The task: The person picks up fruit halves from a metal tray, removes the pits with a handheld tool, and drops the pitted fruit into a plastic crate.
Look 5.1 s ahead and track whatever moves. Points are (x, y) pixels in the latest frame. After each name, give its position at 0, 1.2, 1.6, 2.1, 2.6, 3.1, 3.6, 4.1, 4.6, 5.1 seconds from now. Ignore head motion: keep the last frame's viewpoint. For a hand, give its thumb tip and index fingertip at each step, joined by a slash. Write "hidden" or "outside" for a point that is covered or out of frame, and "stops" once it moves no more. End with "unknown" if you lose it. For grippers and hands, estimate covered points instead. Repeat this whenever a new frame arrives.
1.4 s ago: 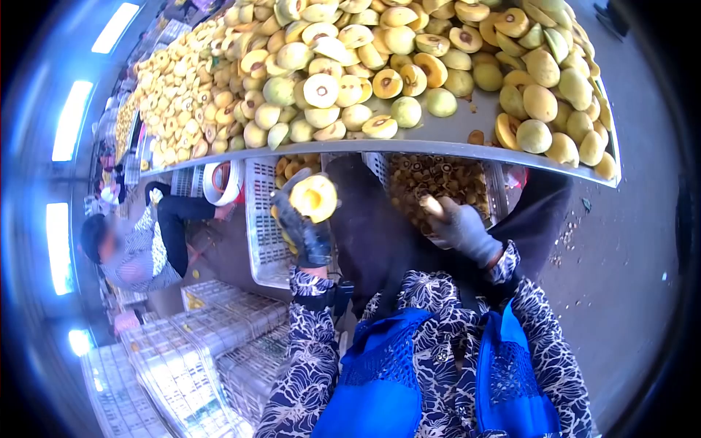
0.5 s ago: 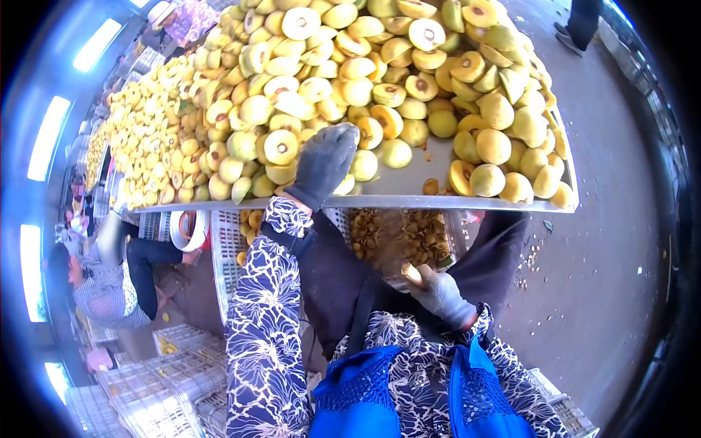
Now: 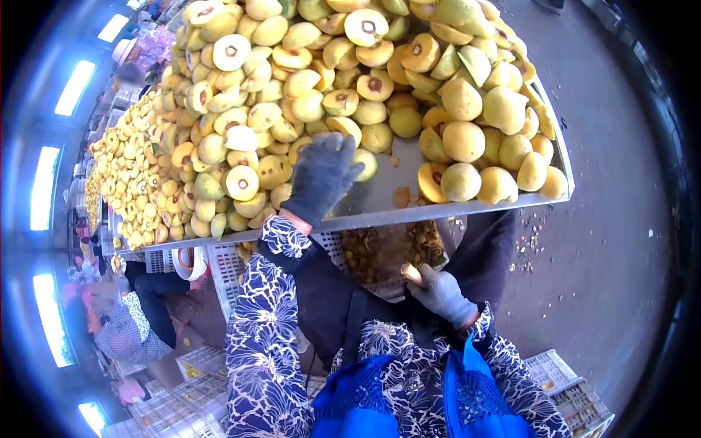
wooden-handled pitting knife: (412, 274) (367, 269) (366, 293) (375, 306) (417, 261) (410, 258) (419, 245) (414, 254) (381, 258) (366, 282)
yellow peach half: hidden (346, 247) (344, 264) (356, 284) (304, 261) hidden hidden hidden hidden hidden
yellow peach half: (303, 208) (303, 208) (303, 208) (303, 208) (303, 208) (305, 207) (343, 189) (371, 266) (353, 275) (341, 282)
left hand: (362, 168)/(350, 134) (319, 257)/(335, 239) (309, 275)/(340, 249) (295, 304)/(368, 279) (284, 271)/(295, 245) (306, 210)/(294, 194) (342, 178)/(348, 171) (338, 292)/(333, 237) (335, 276)/(347, 241) (319, 288)/(328, 247)
right hand: (408, 285)/(419, 276) (367, 290)/(375, 277) (360, 316)/(356, 300) (374, 337)/(368, 322) (411, 270)/(414, 261) (412, 265)/(420, 262) (407, 256)/(412, 244) (391, 297)/(381, 249) (368, 284)/(383, 258) (366, 299)/(379, 288)

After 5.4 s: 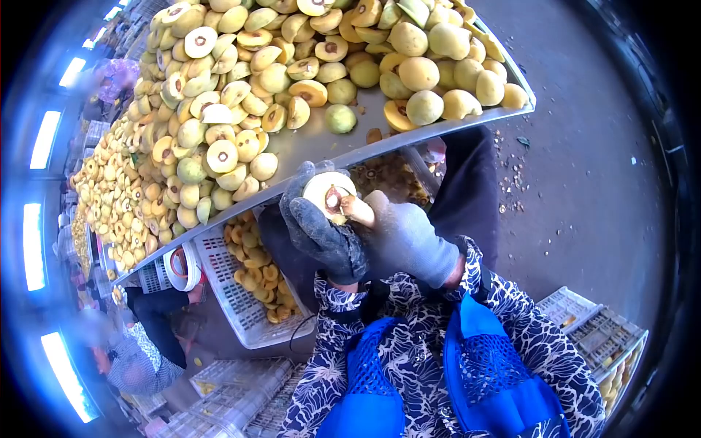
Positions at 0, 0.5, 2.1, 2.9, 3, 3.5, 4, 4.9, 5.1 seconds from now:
wooden-handled pitting knife: (357, 210) (355, 208) (368, 230) (385, 194) (400, 199) (404, 198) (391, 203) (378, 149) (360, 164)
yellow peach half: (330, 197) (329, 191) (353, 201) (286, 217) (262, 240) hidden hidden hidden hidden
yellow peach half: (297, 113) (297, 113) (297, 113) (297, 113) (297, 113) (297, 110) (310, 118) (322, 186) (333, 197)
left hand: (298, 203)/(311, 170) (325, 188)/(322, 168) (344, 209)/(366, 180) (261, 216)/(278, 198) (242, 232)/(252, 219) (307, 123)/(290, 104) (313, 135)/(306, 118) (350, 203)/(312, 154) (357, 210)/(332, 165)
right hand: (356, 229)/(367, 212) (358, 227)/(369, 216) (379, 262)/(373, 259) (377, 213)/(381, 217) (390, 212)/(396, 220) (396, 215)/(399, 219) (389, 221)/(394, 213) (357, 178)/(359, 173) (344, 200)/(346, 193)

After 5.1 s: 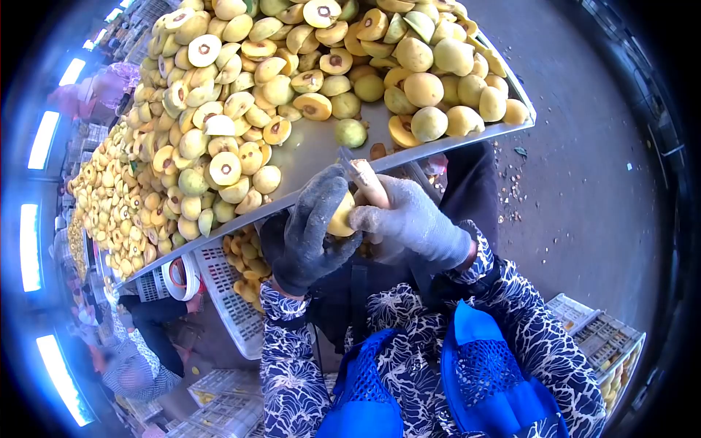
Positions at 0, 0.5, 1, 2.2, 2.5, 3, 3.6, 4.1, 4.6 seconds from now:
wooden-handled pitting knife: (368, 182) (381, 197) (355, 227) (363, 244) (370, 246) (395, 227) (400, 224) (404, 213) (382, 180)
yellow peach half: (341, 214) (330, 212) (329, 225) (351, 224) (361, 230) (292, 239) hidden hidden hidden
yellow peach half: (312, 106) (312, 106) (312, 106) (312, 106) (312, 106) (312, 106) (318, 106) (305, 117) (346, 191)
left hand: (364, 226)/(342, 184) (325, 221)/(320, 174) (272, 218)/(323, 190) (330, 225)/(347, 205) (336, 243)/(354, 203) (254, 240)/(276, 216) (313, 121)/(313, 93) (316, 115)/(308, 108) (357, 216)/(327, 172)
right hand: (353, 217)/(354, 210) (373, 219)/(385, 208) (354, 244)/(369, 228) (370, 267)/(363, 253) (377, 265)/(374, 247) (399, 232)/(402, 224) (403, 236)/(409, 228) (404, 228)/(408, 214) (367, 206)/(358, 210)

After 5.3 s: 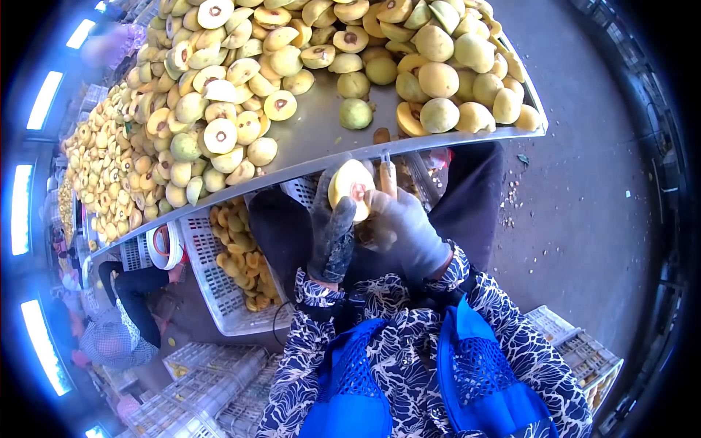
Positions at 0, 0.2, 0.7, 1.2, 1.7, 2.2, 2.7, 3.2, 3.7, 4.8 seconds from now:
wooden-handled pitting knife: (388, 178) (374, 191) (356, 218) (359, 221) (373, 228) (371, 234) (355, 235) (390, 221) (392, 219) (360, 201)
yellow peach half: (352, 191) (332, 186) (333, 213) (337, 216) (355, 217) (367, 220) (348, 204) (237, 244) hidden hidden
greenish peach half: (355, 114) (355, 114) (355, 114) (355, 114) (355, 114) (355, 114) (355, 114) (355, 114) (355, 114) (324, 216)
left hand: (348, 197)/(345, 165) (296, 197)/(315, 158) (277, 201)/(335, 179) (318, 199)/(341, 189) (361, 209)/(360, 184) (361, 210)/(368, 197) (308, 194)/(342, 172) (213, 242)/(222, 228) (360, 128)/(348, 98) (349, 258)/(316, 188)
right hand: (370, 195)/(368, 202) (357, 210)/(364, 208) (359, 237)/(368, 222) (364, 239)/(373, 228) (377, 258)/(380, 261) (382, 258)/(375, 246) (365, 246)/(365, 230) (401, 230)/(405, 222) (401, 231)/(406, 222) (338, 233)/(340, 225)

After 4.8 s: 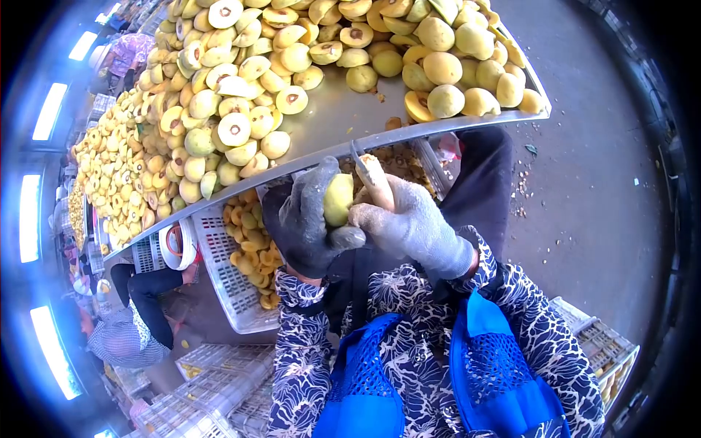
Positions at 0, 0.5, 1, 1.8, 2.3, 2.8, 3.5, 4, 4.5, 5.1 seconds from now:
wooden-handled pitting knife: (373, 180) (387, 184) (374, 212) (383, 212) (380, 225) (385, 220) (378, 199) (414, 173) (409, 188) (407, 188)
greenish peach half: (338, 199) (338, 202) (346, 206) (359, 197) (377, 202) (378, 196) (331, 193) (252, 300) hidden hidden
left hand: (365, 234)/(330, 169) (304, 196)/(338, 168) (312, 182)/(353, 177) (342, 180)/(360, 161) (371, 191)/(377, 173) (360, 192)/(380, 169) (286, 189)/(322, 168) (229, 296)/(231, 289) (333, 80)/(317, 54) (342, 109)/(342, 94)
right hand: (353, 211)/(354, 205) (374, 208)/(381, 206) (375, 227)/(386, 211) (380, 240)/(388, 251) (385, 244)/(381, 233) (389, 243)/(388, 238) (376, 200)/(383, 194) (403, 185)/(411, 192) (401, 206)/(405, 207) (402, 205)/(403, 205)

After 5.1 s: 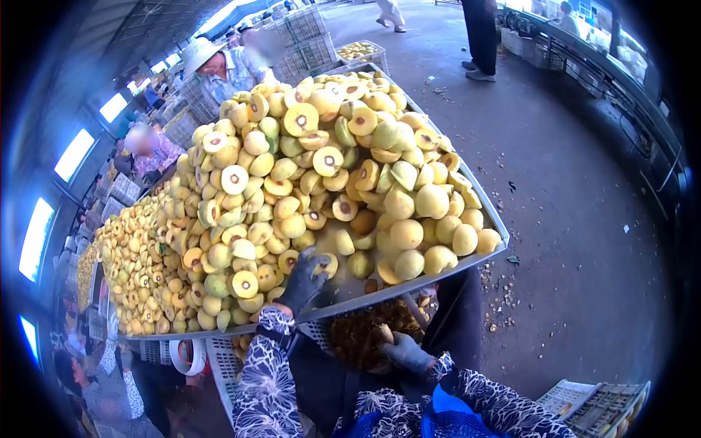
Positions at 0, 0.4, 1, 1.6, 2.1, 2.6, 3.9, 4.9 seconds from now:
wooden-handled pitting knife: (386, 333) (389, 324) (365, 320) (337, 341) (330, 342) (339, 341) (342, 356) (349, 368)
yellow peach half: (323, 266) (331, 269) (342, 334) (301, 340) (304, 358) (327, 363) (321, 356) (335, 353)
left hand: (329, 274)/(329, 261) (337, 277)/(334, 257) (346, 332)/(333, 306) (269, 344)/(291, 313) (316, 385)/(296, 336) (348, 382)/(325, 344) (289, 342)/(320, 336) (312, 355)/(331, 336)
right hand: (381, 347)/(383, 346) (382, 336)/(386, 328) (350, 331)/(350, 326) (335, 357)/(341, 342) (317, 362)/(322, 362) (333, 363)/(333, 358) (346, 364)/(352, 354) (352, 384)/(348, 374)

